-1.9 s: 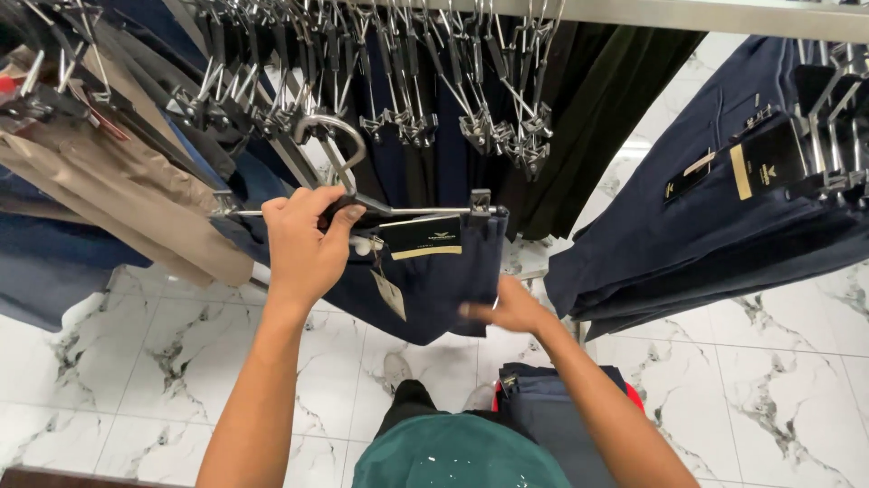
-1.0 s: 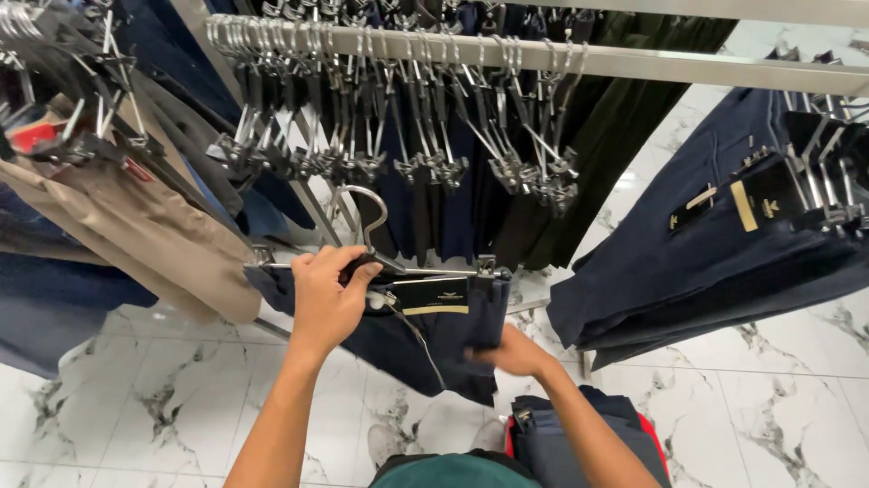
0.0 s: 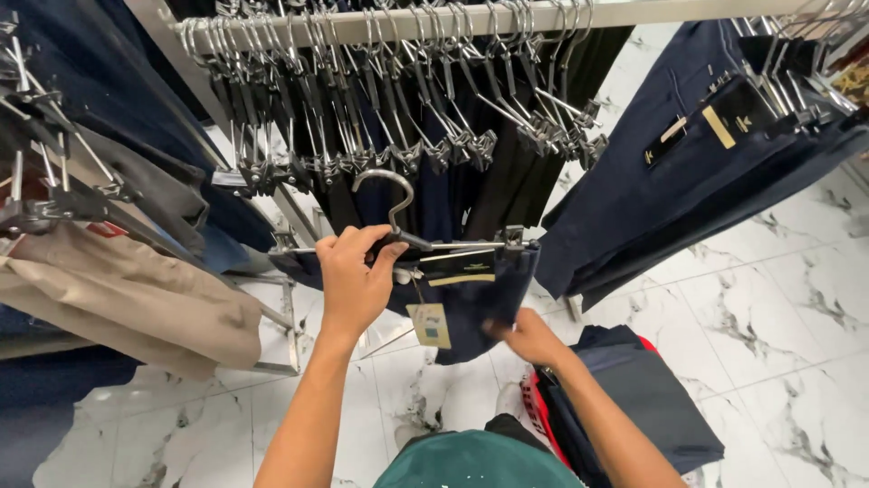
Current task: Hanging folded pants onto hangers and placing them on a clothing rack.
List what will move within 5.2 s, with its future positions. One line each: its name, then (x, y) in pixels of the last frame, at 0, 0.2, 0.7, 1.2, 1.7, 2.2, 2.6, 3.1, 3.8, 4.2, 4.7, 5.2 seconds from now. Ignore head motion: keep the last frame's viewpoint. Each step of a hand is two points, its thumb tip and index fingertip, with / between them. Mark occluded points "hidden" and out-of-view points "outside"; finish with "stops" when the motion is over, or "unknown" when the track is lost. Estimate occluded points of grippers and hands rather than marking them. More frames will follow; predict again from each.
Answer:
navy pants on a clip hanger: (428, 289) (431, 294) (446, 294) (507, 316) (569, 317) (569, 321) (560, 312) (541, 320) (548, 323) (540, 323) (528, 319) (522, 322)
left hand: (407, 242)/(392, 237) (402, 237)/(387, 234) (435, 244)/(422, 239) (537, 296)/(547, 283) (489, 335)/(472, 330) (507, 352)/(497, 327) (490, 370)/(473, 371) (484, 342)/(475, 351) (498, 385)/(488, 382) (484, 383)/(479, 376) (473, 348)/(464, 363) (444, 349)/(441, 358)
right hand: (484, 324)/(485, 323) (493, 304)/(505, 302) (504, 354)/(508, 345) (537, 292)/(527, 289) (633, 266)/(621, 283) (662, 266)/(643, 286) (657, 261)/(637, 282) (645, 266)/(627, 283) (627, 264)/(610, 281) (616, 259)/(602, 279) (611, 260)/(595, 274) (606, 270)/(594, 279)

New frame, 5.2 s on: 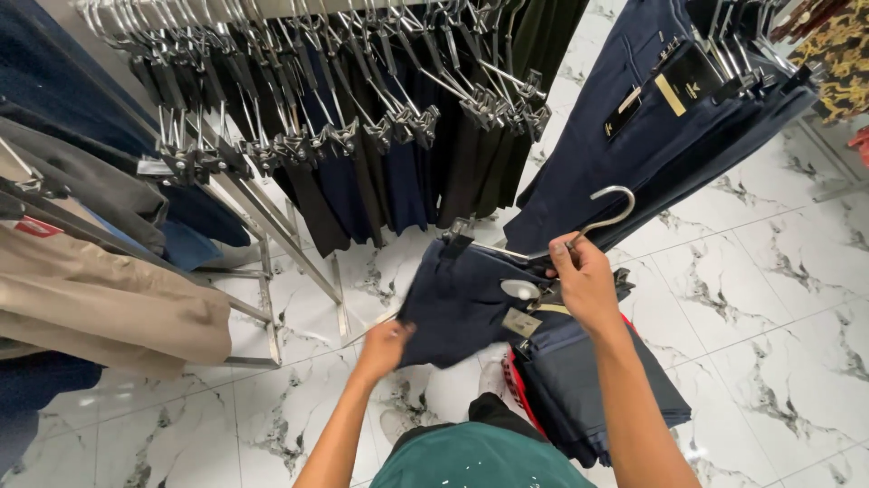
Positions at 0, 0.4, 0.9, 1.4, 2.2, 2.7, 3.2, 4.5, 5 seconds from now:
navy pants on a clip hanger: (482, 298) (462, 301) (438, 293) (442, 291) (422, 303) (451, 314) (468, 302) (383, 301) (329, 330)
left hand: (410, 330)/(407, 340) (394, 313)/(397, 317) (390, 360)/(388, 346) (390, 359)/(387, 341) (395, 357)/(389, 332) (397, 361)/(395, 337) (388, 360)/(385, 337) (394, 278)/(399, 252) (326, 298)/(333, 267)
right hand: (557, 242)/(547, 252) (527, 272)/(520, 261) (448, 269)/(445, 248) (445, 271)/(442, 255) (451, 270)/(444, 251) (462, 267)/(458, 247) (509, 242)/(506, 226) (499, 287)/(488, 273) (508, 279)/(500, 266)

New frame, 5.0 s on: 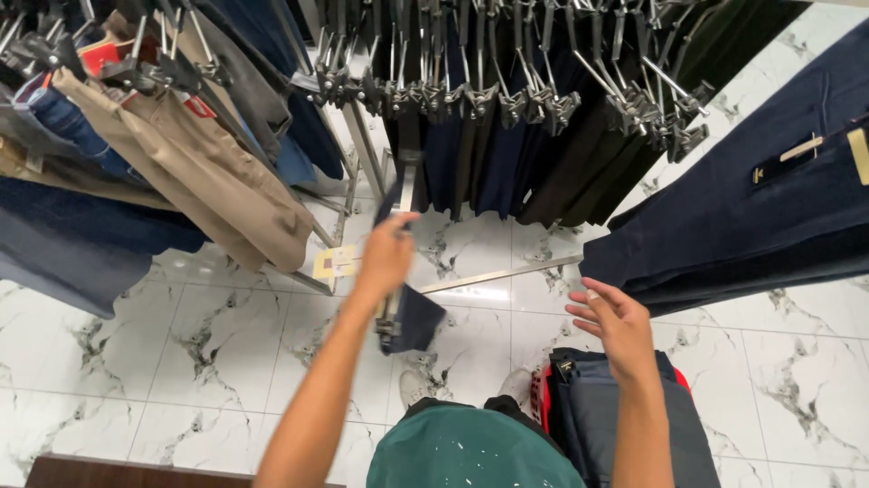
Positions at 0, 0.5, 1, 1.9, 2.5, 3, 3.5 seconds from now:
navy pants on a clip hanger: (402, 278) (362, 296) (374, 274) (615, 263) outside outside outside
left hand: (409, 248)/(424, 222) (335, 246)/(347, 222) (371, 245)/(362, 214) (669, 239)/(661, 213) outside outside outside
right hand: (589, 294)/(585, 279) (575, 298)/(572, 282) (534, 305)/(533, 282) (634, 297)/(644, 277) outside outside (867, 185)/outside

